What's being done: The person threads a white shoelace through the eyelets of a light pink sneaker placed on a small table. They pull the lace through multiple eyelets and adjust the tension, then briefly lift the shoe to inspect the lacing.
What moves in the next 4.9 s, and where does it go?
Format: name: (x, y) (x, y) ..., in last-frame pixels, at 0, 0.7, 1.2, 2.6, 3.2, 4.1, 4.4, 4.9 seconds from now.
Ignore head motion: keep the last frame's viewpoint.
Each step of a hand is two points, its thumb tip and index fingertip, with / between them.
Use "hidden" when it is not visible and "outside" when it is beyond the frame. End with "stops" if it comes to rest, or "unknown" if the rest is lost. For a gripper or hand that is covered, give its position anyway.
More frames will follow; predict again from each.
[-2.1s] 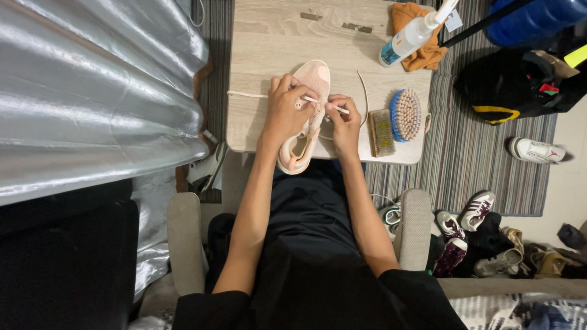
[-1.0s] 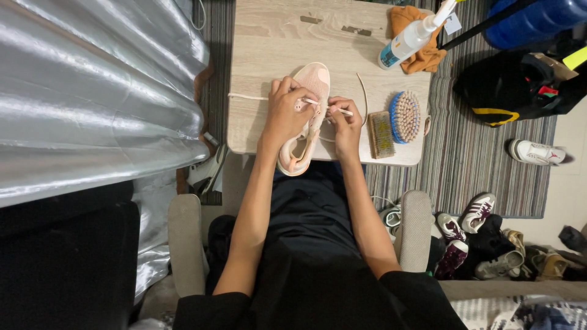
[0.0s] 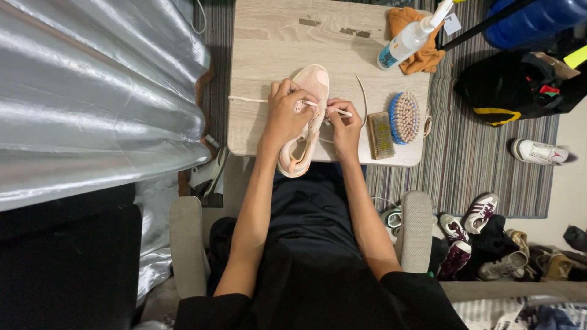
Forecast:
white shoelace: (335, 110) (336, 110) (335, 110) (336, 109) (336, 110) (333, 113) (331, 113) (317, 104)
left hand: (312, 110)/(313, 105) (312, 111)/(313, 105) (312, 110)/(313, 104) (311, 110)/(311, 103) (312, 110)/(310, 105) (302, 154)/(305, 119) (295, 144)/(298, 115) (291, 138)/(297, 116)
right hand: (330, 108)/(331, 110) (332, 107)/(335, 111) (329, 107)/(331, 108) (334, 107)/(336, 109) (331, 107)/(334, 110) (327, 110)/(331, 110) (302, 144)/(339, 102) (320, 144)/(321, 110)

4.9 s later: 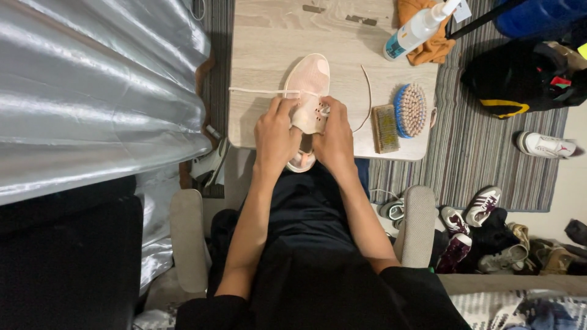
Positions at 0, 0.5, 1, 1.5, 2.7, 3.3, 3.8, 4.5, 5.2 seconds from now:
white shoelace: (317, 95) (317, 95) (317, 95) (308, 93) (306, 93) (299, 92) (310, 87) (320, 84) (314, 83)
left hand: (291, 128)/(297, 105) (290, 134)/(287, 100) (291, 118)/(291, 89) (289, 105)/(285, 95) (288, 99)/(288, 99) (319, 141)/(301, 107) (290, 124)/(296, 110) (285, 116)/(291, 101) (289, 118)/(294, 105)
right hand: (321, 134)/(323, 99) (321, 120)/(326, 102) (317, 113)/(325, 98) (326, 119)/(319, 99) (323, 119)/(318, 97) (307, 98)/(307, 91) (314, 84)/(319, 90) (323, 82)/(320, 88) (315, 85)/(316, 95)

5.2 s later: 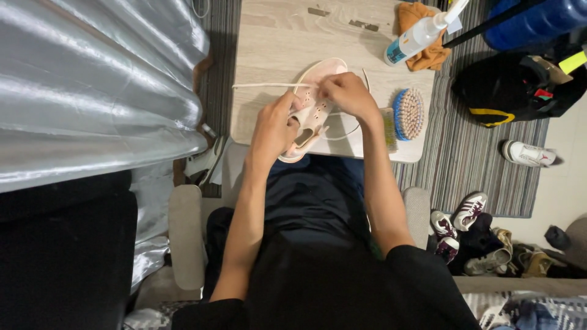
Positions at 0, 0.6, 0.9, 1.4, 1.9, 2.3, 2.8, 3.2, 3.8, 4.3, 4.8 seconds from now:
white shoelace: (317, 86) (312, 86) (325, 79) (320, 88) (332, 77) (307, 88) (317, 86) (319, 85) (350, 98) (317, 89) (338, 81)
right hand: (319, 88)/(319, 98) (315, 87)/(319, 93) (321, 84)/(320, 94) (319, 81)/(320, 89) (342, 74)/(339, 81) (321, 85)/(327, 95) (332, 83)/(337, 92) (324, 84)/(331, 86) (375, 60)/(367, 60) (327, 87)/(319, 85) (362, 70)/(360, 77)

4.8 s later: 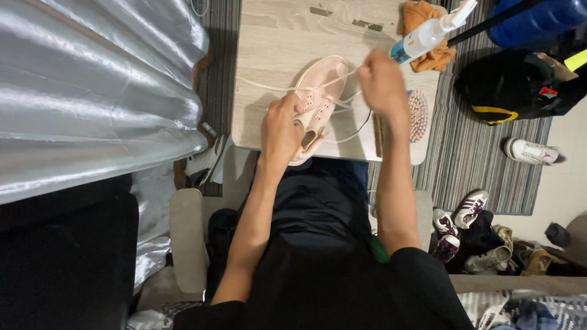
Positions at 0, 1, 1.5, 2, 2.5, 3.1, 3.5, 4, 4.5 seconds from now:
white shoelace: (341, 79) (373, 87) (343, 83) (374, 87) (375, 92) stops
left hand: (287, 123)/(299, 112) (295, 122)/(299, 113) (298, 121)/(301, 111) (305, 97)/(314, 92) (315, 88)/(314, 91) (318, 90)/(316, 92) (321, 102)/(319, 94) (323, 113)/(318, 98) (328, 125)/(316, 105)
right hand: (365, 68)/(363, 75) (319, 92)/(325, 86) (338, 84)/(341, 86) (325, 92)/(327, 91) (323, 91)/(325, 90) (326, 90)/(327, 90) (327, 91)/(328, 91) (323, 93)/(325, 90) (326, 101)/(325, 98)

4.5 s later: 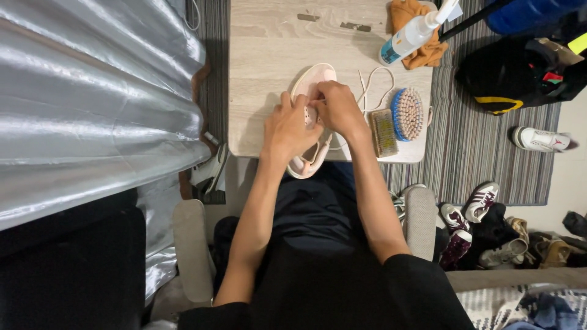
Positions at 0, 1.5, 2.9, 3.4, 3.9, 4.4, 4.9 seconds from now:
left hand: (318, 128)/(305, 108) (318, 131)/(310, 133) (304, 133)/(299, 126) (302, 125)/(301, 111) (296, 128)/(295, 131) (302, 120)/(307, 117) (306, 122)/(319, 111)
right hand: (315, 103)/(314, 101) (314, 97)/(315, 101) (321, 116)/(318, 106) (322, 110)/(321, 103) (320, 113)/(318, 103) (321, 108)/(318, 102) (322, 107)/(317, 103)

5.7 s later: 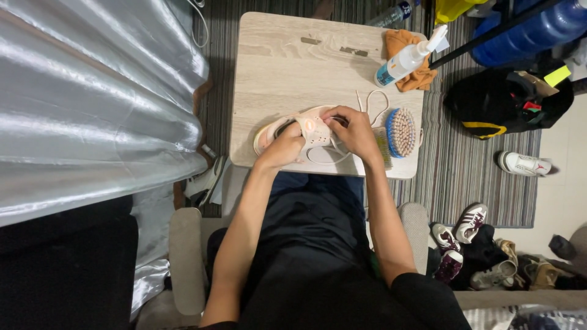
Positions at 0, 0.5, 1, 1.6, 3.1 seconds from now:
white shoelace: (364, 111) (338, 144) (335, 134) (337, 141) (351, 125)
left hand: (305, 147)/(322, 130) (317, 144)/(315, 126) (317, 129)/(314, 122) (335, 128)/(320, 121) (316, 126)/(300, 124)
right hand: (326, 122)/(322, 117) (329, 115)/(324, 109) (338, 107)/(339, 101) (326, 115)/(322, 110) (372, 90)/(374, 87)

